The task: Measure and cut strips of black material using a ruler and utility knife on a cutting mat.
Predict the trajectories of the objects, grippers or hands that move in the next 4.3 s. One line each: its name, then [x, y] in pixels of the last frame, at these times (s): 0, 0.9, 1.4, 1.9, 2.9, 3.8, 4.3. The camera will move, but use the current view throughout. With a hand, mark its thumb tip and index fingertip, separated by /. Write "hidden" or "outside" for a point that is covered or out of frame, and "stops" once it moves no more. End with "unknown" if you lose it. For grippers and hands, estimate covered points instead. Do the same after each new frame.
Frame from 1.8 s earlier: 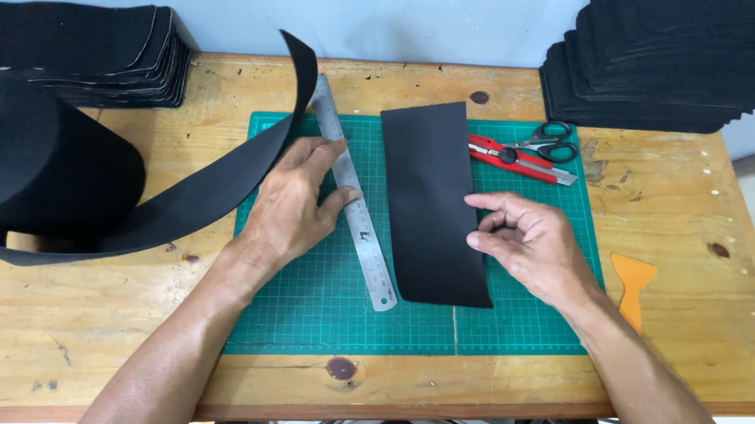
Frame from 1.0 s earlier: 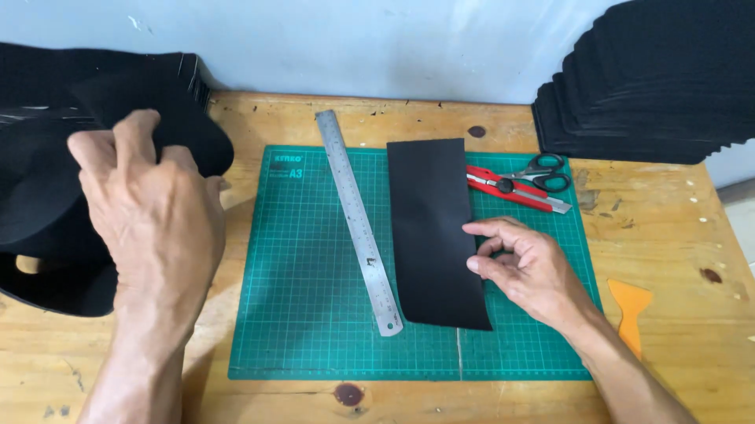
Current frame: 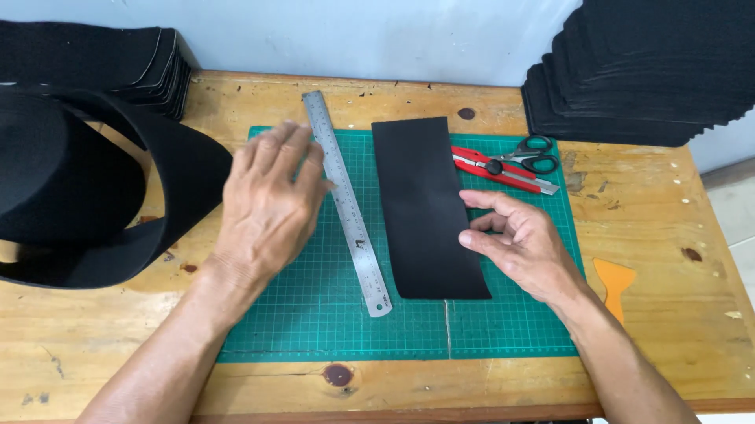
steel ruler: [346, 200] [338, 176] [334, 182] [307, 183] [303, 193] [332, 247] [331, 214]
black rectangular sheet: [426, 210] [422, 202] [422, 212] [429, 210] [450, 224] [427, 210] [427, 209]
left hand: [333, 175]/[317, 147] [346, 220]/[361, 204] [338, 264]/[354, 231] [335, 200]/[307, 172] [316, 187]/[316, 166] [338, 250]/[361, 240] [361, 228]/[356, 215]
right hand: [461, 239]/[459, 196] [457, 245]/[460, 201] [455, 256]/[459, 219] [473, 245]/[473, 213] [493, 258]/[482, 232] [429, 292]/[450, 221] [437, 282]/[461, 242]

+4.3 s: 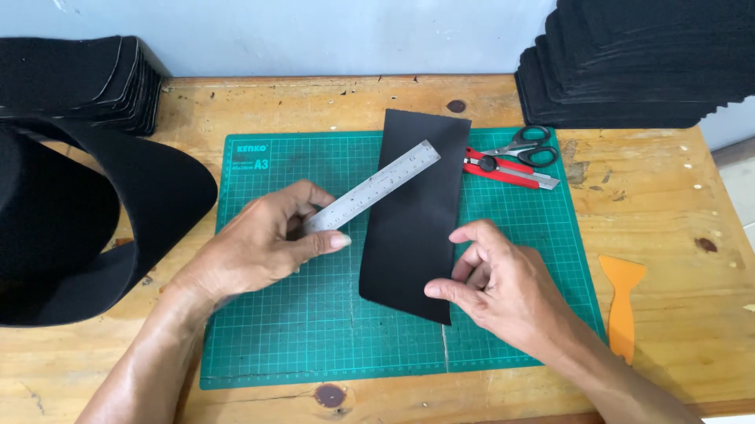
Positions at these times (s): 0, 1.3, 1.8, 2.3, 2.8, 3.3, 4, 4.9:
steel ruler: [309, 230] [309, 241] [301, 228] [309, 229] [280, 219] [270, 218] stops
black rectangular sheet: [415, 216] [407, 195] [404, 194] [399, 197] [421, 185] [458, 148] [407, 215] [417, 229]
left hand: [343, 243]/[338, 227] [340, 251]/[342, 212] [361, 233]/[317, 194] [367, 244]/[318, 192] [315, 208]/[296, 182] [324, 203]/[312, 177] [355, 218]/[358, 208] [370, 232]/[378, 216]
right hand: [429, 293]/[453, 248] [465, 252]/[455, 218] [446, 255]/[454, 212] [446, 247]/[439, 211] [478, 233]/[466, 214] [495, 219]/[486, 206] [453, 242]/[443, 230] [460, 239]/[455, 225]

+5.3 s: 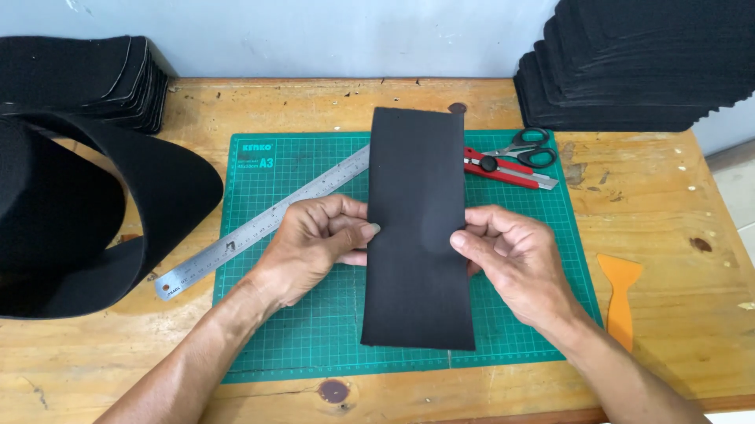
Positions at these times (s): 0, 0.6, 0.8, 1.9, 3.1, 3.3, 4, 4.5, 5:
steel ruler: [277, 216] [277, 216] [277, 216] [277, 216] [277, 216] [281, 212] [288, 229] [293, 222] [316, 253]
black rectangular sheet: [418, 227] [412, 227] [419, 222] [422, 227] [409, 262] [410, 259] [427, 240] [425, 231] [425, 233]
left hand: [369, 231]/[375, 218] [367, 227]/[378, 214] [373, 235]/[386, 217] [324, 190]/[368, 194] [332, 208]/[318, 162] [317, 208]/[318, 176] [312, 207]/[306, 178] [335, 209]/[317, 166] [364, 227]/[379, 210]
right hand: [459, 238]/[454, 222] [463, 235]/[457, 216] [467, 238]/[459, 217] [516, 203]/[520, 196] [466, 235]/[455, 218] [456, 242]/[459, 211] [472, 219]/[478, 200] [468, 230]/[478, 201] [456, 237]/[468, 203]

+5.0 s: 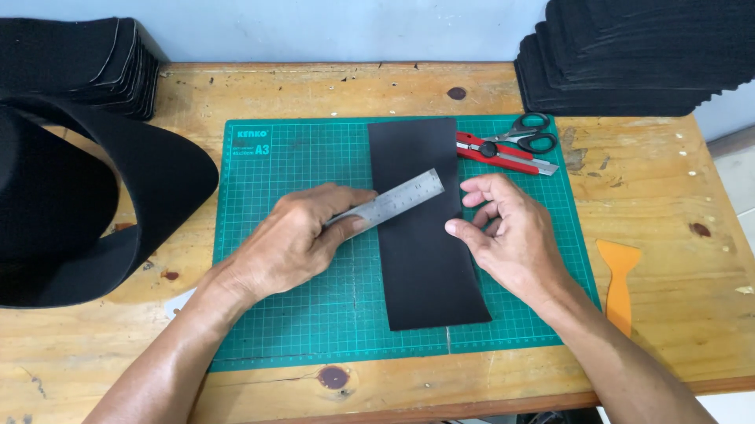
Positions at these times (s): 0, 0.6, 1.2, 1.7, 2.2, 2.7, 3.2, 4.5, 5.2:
steel ruler: [313, 241] [301, 252] [296, 256] [294, 225] [301, 221] [298, 265] [294, 272] [281, 278] [289, 274]
black rectangular sheet: [423, 221] [420, 222] [401, 174] [399, 159] [400, 155] [389, 160] [432, 176] stops
left hand: [361, 215]/[377, 198] [360, 226]/[380, 213] [355, 245]/[376, 245] [338, 199]/[356, 176] [342, 202]/[360, 181] [349, 243]/[371, 230] [349, 253]/[371, 246] [333, 257]/[362, 252] [341, 253]/[371, 244]
right hand: [454, 225]/[466, 191] [459, 221]/[466, 203] [446, 176]/[446, 166] [453, 204]/[454, 179] [442, 215]/[437, 193] [434, 227]/[436, 207] [436, 249]/[428, 214] [436, 248]/[424, 230] [441, 246]/[428, 233]

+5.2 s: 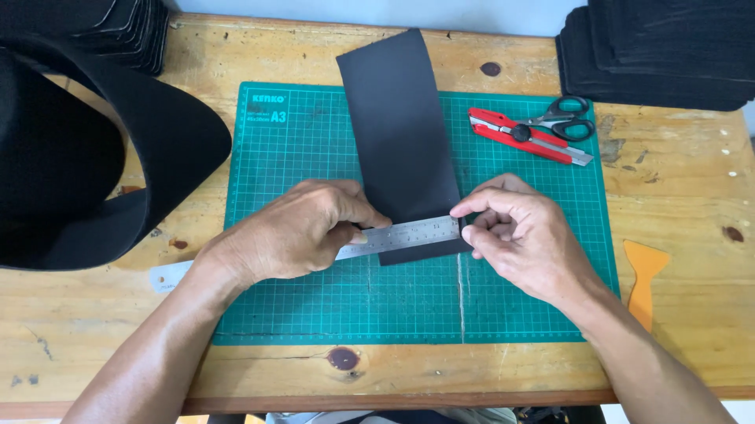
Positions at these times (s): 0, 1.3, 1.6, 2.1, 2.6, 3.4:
steel ruler: [306, 253] [354, 241] [354, 240] [355, 253] stops
left hand: [359, 234]/[390, 226] [404, 234]/[432, 224] [404, 234]/[433, 226] [404, 244]/[436, 235] stops
right hand: [463, 233]/[452, 219] [558, 169]/[553, 158] [500, 224]/[488, 211] [493, 239]/[489, 242] [490, 247]/[487, 247] [487, 249]/[485, 246]

